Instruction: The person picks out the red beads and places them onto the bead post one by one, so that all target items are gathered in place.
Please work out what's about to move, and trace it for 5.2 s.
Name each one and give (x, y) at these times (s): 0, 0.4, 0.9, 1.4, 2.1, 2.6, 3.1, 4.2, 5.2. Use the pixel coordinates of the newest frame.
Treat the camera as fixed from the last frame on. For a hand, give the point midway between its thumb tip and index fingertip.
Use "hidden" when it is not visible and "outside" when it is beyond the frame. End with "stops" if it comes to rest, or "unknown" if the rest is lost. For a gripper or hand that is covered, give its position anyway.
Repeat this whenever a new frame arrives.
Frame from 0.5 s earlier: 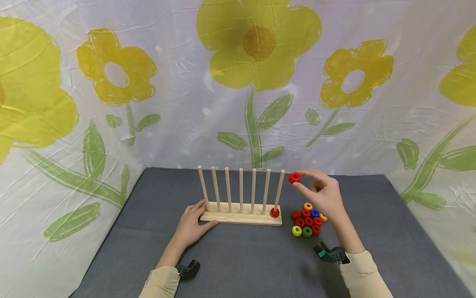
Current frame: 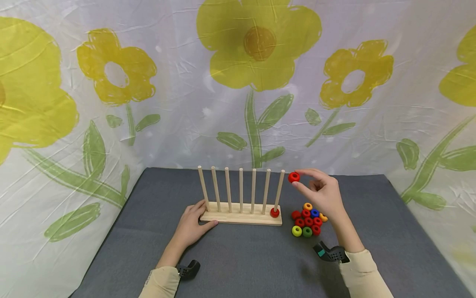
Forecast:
red wooden bead: (294, 177) (294, 177) (293, 175) (292, 175) (290, 174) (291, 173) (290, 172) (285, 169) (284, 168)
right hand: (288, 178) (287, 177) (287, 176) (286, 176) (284, 175) (284, 174) (284, 173) (280, 170) (277, 169)

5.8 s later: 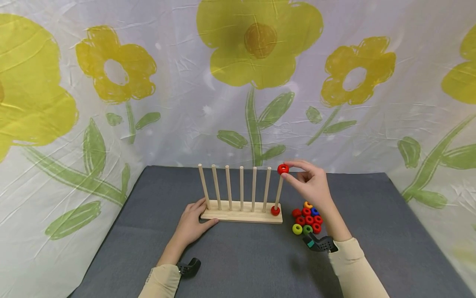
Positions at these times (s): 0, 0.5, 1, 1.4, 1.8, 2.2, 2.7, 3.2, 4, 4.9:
red wooden bead: (283, 169) (283, 170) (283, 171) (283, 172) (283, 173) (283, 174) (276, 207) stops
right hand: (277, 169) (277, 171) (277, 172) (277, 172) (277, 173) (277, 173) (277, 174) (278, 175) (284, 182) (293, 188)

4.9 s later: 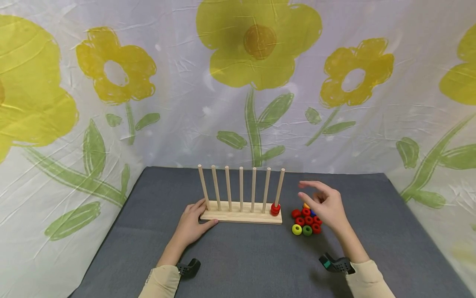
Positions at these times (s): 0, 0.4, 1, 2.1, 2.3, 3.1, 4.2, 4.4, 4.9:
right hand: (292, 189) (298, 193) (308, 199) (315, 218) (314, 222) (310, 227) stops

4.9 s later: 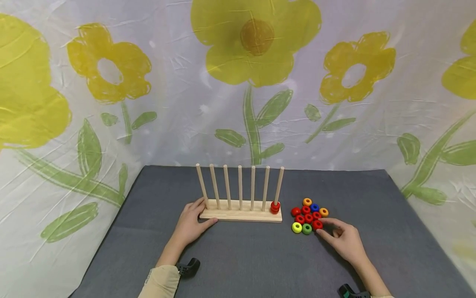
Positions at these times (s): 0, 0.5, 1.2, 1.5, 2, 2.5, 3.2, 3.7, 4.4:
red wooden bead: (318, 225) (318, 224) (319, 222) (320, 219) (320, 217) (317, 215) (315, 210) (312, 207) (308, 203)
right hand: (309, 224) (310, 224) (311, 222) (312, 219) (312, 218) (309, 215) (307, 210) (305, 207) (302, 204)

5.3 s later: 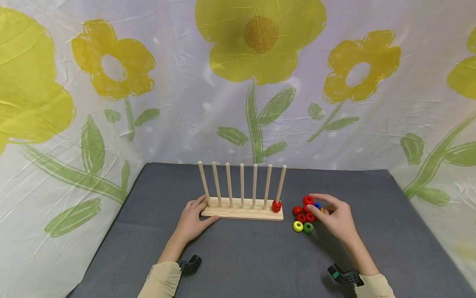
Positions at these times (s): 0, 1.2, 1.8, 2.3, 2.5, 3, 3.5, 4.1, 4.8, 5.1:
red wooden bead: (309, 200) (302, 190) (300, 186) (299, 183) (300, 182) (298, 178) (296, 177) (296, 174) (294, 170) (294, 170)
right hand: (301, 200) (295, 191) (293, 186) (293, 183) (293, 182) (291, 180) (291, 177) (289, 175) (288, 171) (288, 171)

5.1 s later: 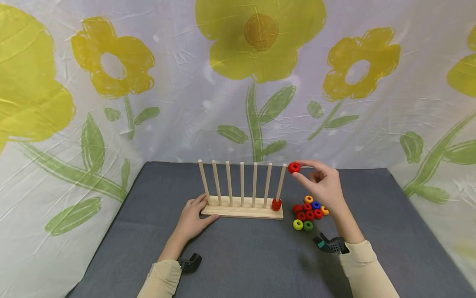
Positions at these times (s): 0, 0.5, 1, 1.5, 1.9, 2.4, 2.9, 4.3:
red wooden bead: (294, 168) (293, 166) (293, 164) (292, 164) (290, 163) (288, 163) (286, 163) (284, 166)
right hand: (288, 169) (288, 167) (287, 165) (286, 164) (285, 164) (282, 164) (280, 164) (278, 167)

